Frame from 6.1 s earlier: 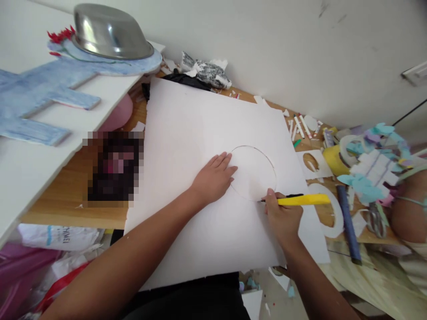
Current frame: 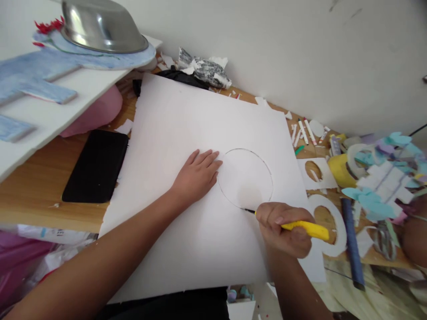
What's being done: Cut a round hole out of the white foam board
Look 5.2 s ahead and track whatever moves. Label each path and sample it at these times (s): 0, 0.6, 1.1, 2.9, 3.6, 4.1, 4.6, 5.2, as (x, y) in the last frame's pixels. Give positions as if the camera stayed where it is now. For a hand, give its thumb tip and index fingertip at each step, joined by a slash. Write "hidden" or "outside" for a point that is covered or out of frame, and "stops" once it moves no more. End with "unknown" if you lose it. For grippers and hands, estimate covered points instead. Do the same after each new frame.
yellow utility knife: (292, 224) (273, 210) (263, 203) (218, 168) (218, 152) (221, 145) (228, 139) (235, 133)
left hand: (216, 170)/(221, 162) (216, 172)/(221, 162) (215, 172)/(220, 163) (214, 173)/(221, 160) (199, 166)/(210, 143) stops
right hand: (296, 226)/(280, 222) (271, 209)/(261, 212) (253, 191)/(251, 199) (205, 156)/(218, 171) (207, 136)/(216, 152) (215, 127)/(218, 137) unknown

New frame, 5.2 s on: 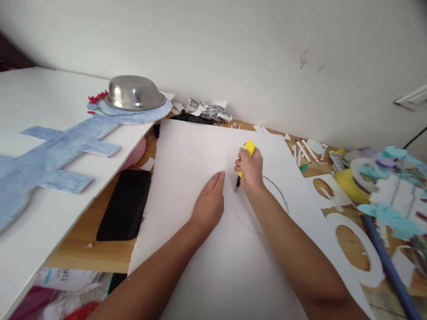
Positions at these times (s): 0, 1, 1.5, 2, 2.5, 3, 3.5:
left hand: (214, 193)/(223, 174) (216, 192)/(224, 174) (215, 193)/(224, 174) (214, 193)/(224, 174) (213, 195)/(226, 183) (215, 197)/(232, 191) (217, 197)/(231, 190)

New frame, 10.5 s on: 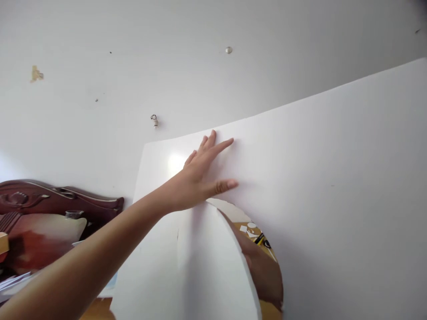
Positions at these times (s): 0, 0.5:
white foam board: (280, 222) (279, 238)
white foam disc: (192, 284) (168, 298)
left hand: (239, 190)/(233, 142) (177, 208)/(196, 218)

